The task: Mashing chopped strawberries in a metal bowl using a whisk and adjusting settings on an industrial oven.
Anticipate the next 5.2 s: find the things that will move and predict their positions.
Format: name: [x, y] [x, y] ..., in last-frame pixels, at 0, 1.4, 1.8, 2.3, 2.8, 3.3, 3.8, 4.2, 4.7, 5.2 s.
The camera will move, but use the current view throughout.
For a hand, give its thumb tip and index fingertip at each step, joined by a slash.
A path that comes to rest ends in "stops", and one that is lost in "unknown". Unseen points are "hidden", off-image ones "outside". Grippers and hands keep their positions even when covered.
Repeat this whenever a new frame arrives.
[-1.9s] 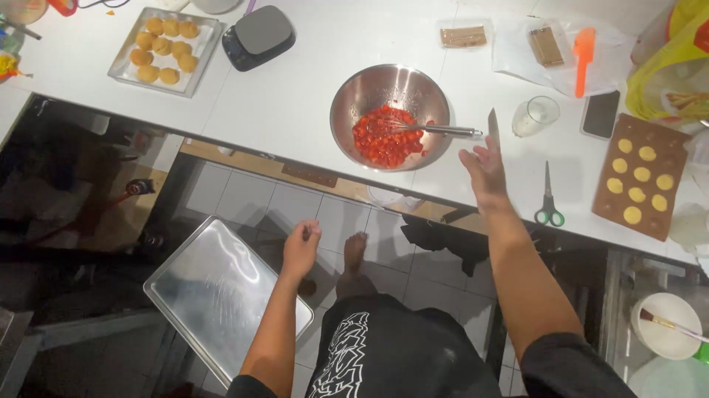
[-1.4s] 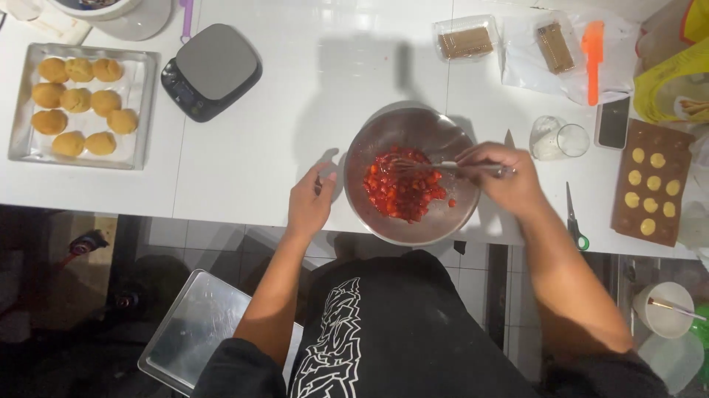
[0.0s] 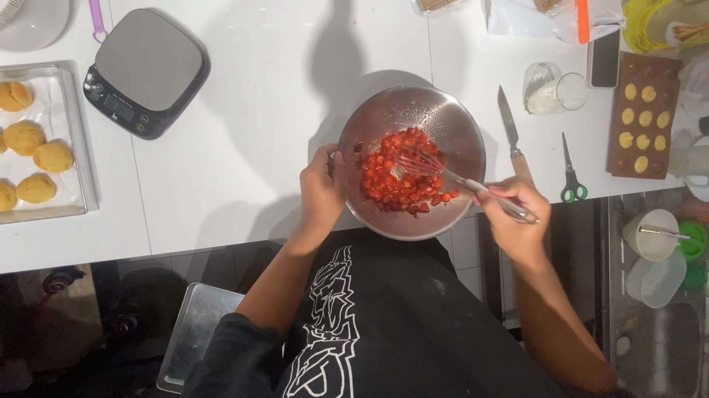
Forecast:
metal wire whisk: [463, 182] [495, 189] [437, 181] [435, 174] [434, 180] [438, 182] [428, 183] [432, 171] [426, 170] [430, 173]
right hand: [474, 193]/[484, 199] [500, 187]/[509, 196] [449, 182]/[445, 186] [440, 144]/[449, 184] [432, 156]/[448, 193] [438, 159]/[454, 199] [433, 156]/[447, 195] [438, 140]/[454, 175] [427, 144]/[441, 179] [438, 143]/[457, 178]

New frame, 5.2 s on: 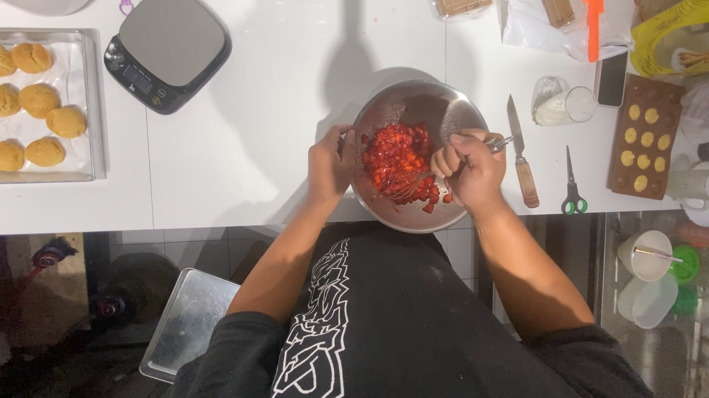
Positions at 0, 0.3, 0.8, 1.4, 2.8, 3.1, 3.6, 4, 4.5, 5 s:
metal wire whisk: [441, 168] [443, 165] [448, 166] [452, 163] [439, 164] [438, 163] [441, 159] [446, 158] [508, 180] [469, 175]
right hand: [453, 137]/[467, 173] [454, 132]/[466, 168] [457, 133]/[468, 172] [457, 130]/[471, 168] [439, 136]/[451, 170] [440, 136]/[453, 171] [444, 133]/[456, 167] [448, 131]/[457, 166] [522, 147]/[537, 186] [477, 154]/[488, 191]

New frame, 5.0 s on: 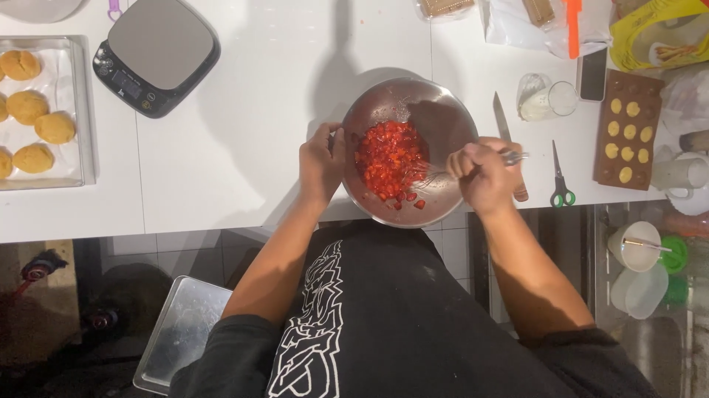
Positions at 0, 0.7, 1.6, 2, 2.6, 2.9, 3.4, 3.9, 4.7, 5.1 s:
metal wire whisk: [456, 167] [435, 164] [448, 137] [438, 122] [441, 108] [438, 109] [406, 135] [418, 123] [419, 126] [431, 118]
right hand: [464, 146]/[475, 182] [438, 135]/[450, 169] [455, 108]/[461, 144] [447, 98]/[456, 132] [446, 82]/[458, 115] [440, 83]/[453, 117] [407, 107]/[418, 137] [423, 92]/[431, 129] [414, 98]/[427, 132] [425, 89]/[438, 121]

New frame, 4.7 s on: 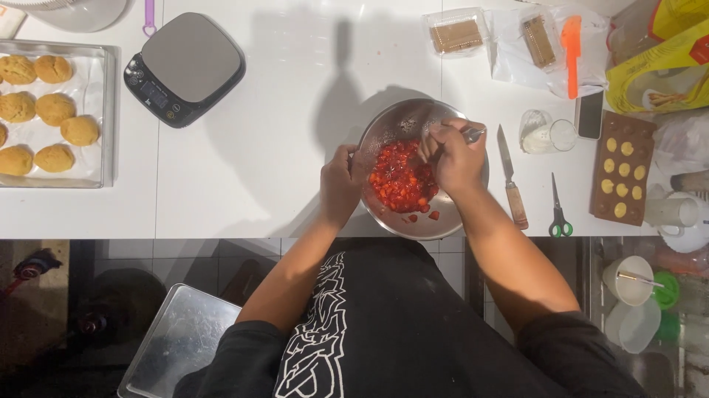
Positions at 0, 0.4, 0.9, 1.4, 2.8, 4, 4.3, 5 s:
metal wire whisk: [434, 153] [445, 146] [467, 142] [458, 172] [431, 159] [459, 144] [473, 190] [480, 156]
right hand: [431, 126]/[442, 158] [441, 119]/[452, 149] [476, 114]/[490, 140] [463, 145]/[477, 175] [430, 133]/[439, 163] [468, 132]/[473, 153] [492, 166]/[501, 193] [506, 146]/[508, 166]

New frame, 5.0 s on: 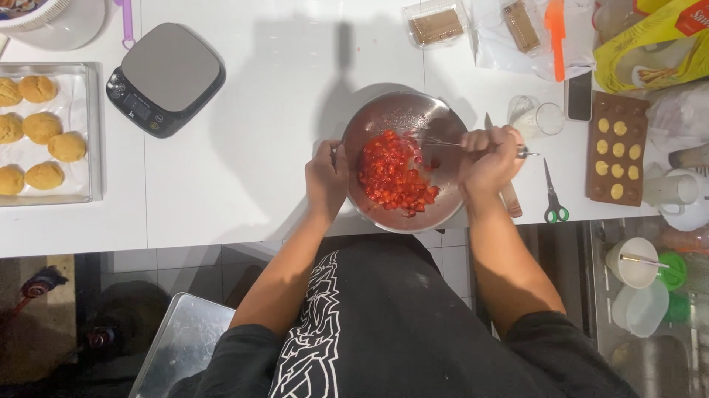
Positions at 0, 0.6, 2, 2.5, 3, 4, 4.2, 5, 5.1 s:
stainless steel mixing bowl: [408, 163] [407, 162] [411, 151] [414, 147] [413, 143] [422, 149] stops
metal wire whisk: [463, 146] [456, 154] [469, 141] [472, 144] [451, 138] [487, 191] [470, 154] [488, 146] [468, 141]
left hand: [339, 149]/[344, 150] [341, 152]/[347, 152] [347, 151]/[351, 151] [347, 147]/[349, 148] [348, 141]/[352, 143] [358, 170]/[358, 170] [357, 167]/[358, 167] [354, 159]/[354, 159] [358, 159]/[357, 160]
right hand: [488, 134]/[491, 154] [490, 138]/[492, 156] [503, 121]/[502, 141] [501, 112]/[503, 134] [470, 112]/[479, 135] [532, 172]/[531, 193] [511, 149]/[508, 168] [518, 126]/[519, 145] [506, 126]/[504, 146]

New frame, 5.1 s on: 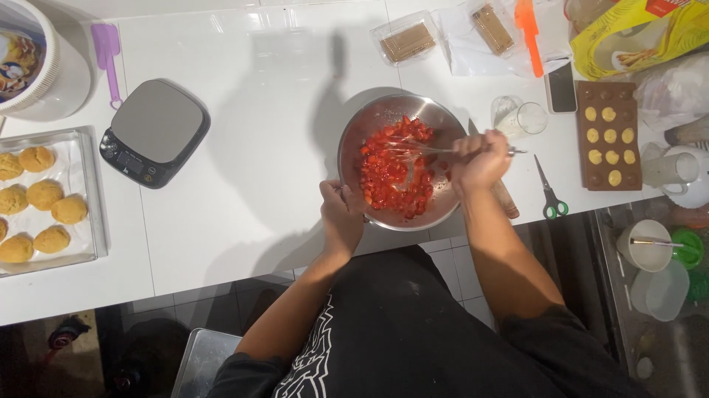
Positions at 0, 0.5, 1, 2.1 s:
metal wire whisk: [452, 150] [469, 145] [461, 150] [487, 116]
left hand: [344, 185]/[345, 184] [344, 189]/[345, 186] [345, 187]/[345, 185] [349, 280]/[354, 282]
right hand: [487, 132]/[489, 151] [494, 117]/[495, 136] [482, 114]/[488, 134] [507, 80]/[515, 84]

